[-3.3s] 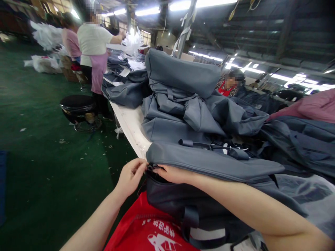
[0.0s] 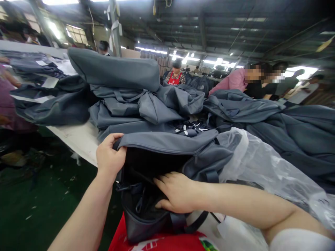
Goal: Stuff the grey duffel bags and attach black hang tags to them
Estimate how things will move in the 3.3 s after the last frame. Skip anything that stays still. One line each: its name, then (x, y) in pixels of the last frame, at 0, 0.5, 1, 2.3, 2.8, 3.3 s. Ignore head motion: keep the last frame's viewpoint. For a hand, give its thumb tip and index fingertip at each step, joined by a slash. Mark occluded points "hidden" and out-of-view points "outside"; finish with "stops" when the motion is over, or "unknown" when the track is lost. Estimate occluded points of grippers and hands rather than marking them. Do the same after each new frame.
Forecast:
grey duffel bag: (170, 174) (166, 172) (166, 180) hidden hidden (167, 166)
left hand: (124, 143)/(125, 136) (139, 146)/(133, 132) (196, 159)/(196, 159) unknown
right hand: (156, 208)/(154, 182) (195, 159)/(187, 153) (208, 160)/(202, 156) unknown

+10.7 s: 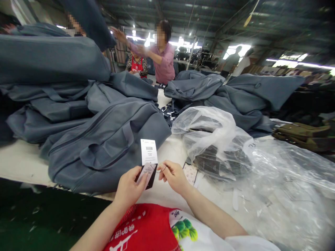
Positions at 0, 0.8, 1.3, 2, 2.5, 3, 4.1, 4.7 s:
black and white hang tag bundle: (148, 165) (152, 167) (139, 186) (136, 190) (147, 175) (138, 178) (39, 211) (38, 165)
left hand: (146, 173)/(144, 178) (146, 173)/(148, 168) (145, 175)/(145, 177) (145, 174)/(140, 177) (153, 180)/(154, 167) (145, 173)/(144, 168) (34, 188)/(48, 194) (54, 136)/(59, 143)
right hand: (161, 164)/(158, 170) (158, 175)/(154, 174) (162, 176)/(161, 180) (154, 178)/(148, 178) (157, 156)/(152, 162) (153, 152)/(150, 158) (100, 176)/(102, 171) (65, 139)/(60, 129)

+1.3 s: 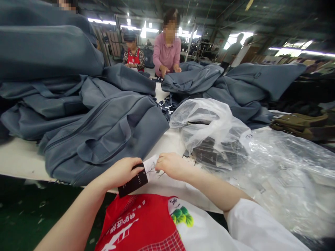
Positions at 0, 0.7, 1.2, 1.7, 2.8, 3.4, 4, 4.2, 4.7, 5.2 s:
black and white hang tag bundle: (137, 178) (134, 181) (145, 167) (135, 170) (40, 203) (35, 161) (43, 158) (47, 157) (71, 160) (73, 160)
left hand: (143, 167)/(143, 170) (142, 166)/(138, 169) (151, 172)/(152, 160) (143, 166)/(142, 161) (33, 182)/(48, 188) (49, 132)/(55, 138) (56, 131)/(61, 137) (58, 134)/(65, 139) (79, 132)/(87, 138) (83, 133)/(82, 144)
right hand: (160, 168)/(159, 172) (151, 170)/(145, 169) (153, 148)/(149, 154) (150, 145)/(147, 151) (98, 169)/(101, 165) (61, 134)/(54, 125) (70, 134)/(58, 135) (73, 135)/(71, 138) (88, 135)/(93, 136) (95, 138)/(83, 137)

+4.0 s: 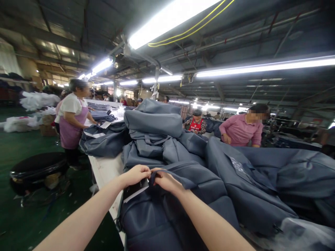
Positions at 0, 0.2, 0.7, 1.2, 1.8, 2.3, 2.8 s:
grey duffel bag: (175, 209) (175, 209) (175, 209) (175, 209) (175, 209) (175, 209) (179, 217)
black and white hang tag bundle: (135, 191) (136, 191) (144, 204) (143, 204) (168, 206) (160, 231) (166, 221)
left hand: (150, 174)/(149, 179) (149, 176)/(149, 181) (160, 182)/(158, 187) (160, 182)/(154, 191) (159, 185)/(160, 193) (159, 197)/(160, 199) (148, 189)/(138, 174)
right hand: (153, 179)/(147, 176) (155, 181)/(151, 182) (161, 186)/(163, 188) (177, 200)/(165, 191) outside/(147, 228) (168, 231)/(165, 213) (185, 230)/(182, 226)

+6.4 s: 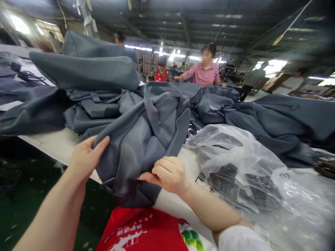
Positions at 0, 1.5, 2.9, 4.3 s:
grey duffel bag: (144, 143) (138, 150) (146, 162) (132, 162)
right hand: (141, 179)/(156, 176) (128, 173)/(138, 173) unknown

